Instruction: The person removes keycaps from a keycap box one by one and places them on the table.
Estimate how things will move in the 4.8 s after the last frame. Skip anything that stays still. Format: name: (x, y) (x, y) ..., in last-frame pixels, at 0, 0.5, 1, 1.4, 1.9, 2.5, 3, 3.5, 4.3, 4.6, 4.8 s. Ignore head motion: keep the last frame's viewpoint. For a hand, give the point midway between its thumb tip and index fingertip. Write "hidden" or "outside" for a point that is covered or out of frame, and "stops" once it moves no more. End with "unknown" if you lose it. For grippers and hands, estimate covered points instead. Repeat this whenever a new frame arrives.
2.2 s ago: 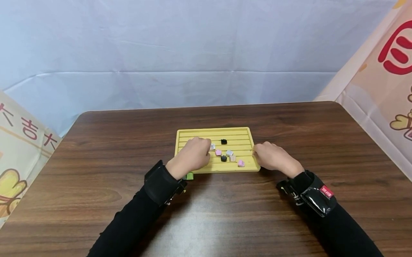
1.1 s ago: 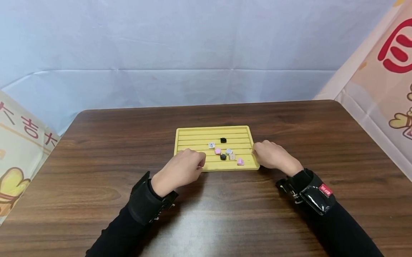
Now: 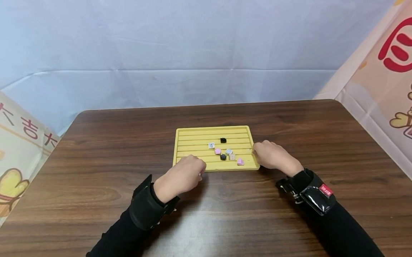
left hand: (203, 176) (209, 180) (210, 181) (209, 179) (202, 175) (207, 178) (207, 174) (205, 174) stops

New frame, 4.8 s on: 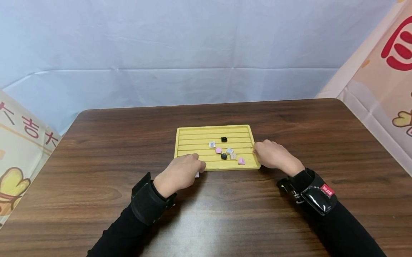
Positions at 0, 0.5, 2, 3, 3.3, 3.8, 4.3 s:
left hand: (202, 172) (196, 168) (195, 162) (208, 151) (211, 145) (215, 144) (216, 143)

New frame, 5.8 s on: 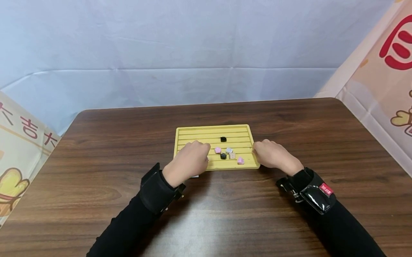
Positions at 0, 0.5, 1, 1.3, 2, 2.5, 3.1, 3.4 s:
left hand: (207, 157) (208, 159) (206, 164) (207, 168) (209, 172) (212, 174) stops

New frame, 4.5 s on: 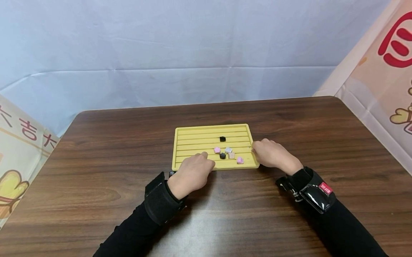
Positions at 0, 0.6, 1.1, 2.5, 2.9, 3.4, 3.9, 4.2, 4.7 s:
left hand: (212, 172) (209, 171) (209, 169) (195, 161) (198, 158) (208, 151) (219, 149) (221, 149) (223, 149)

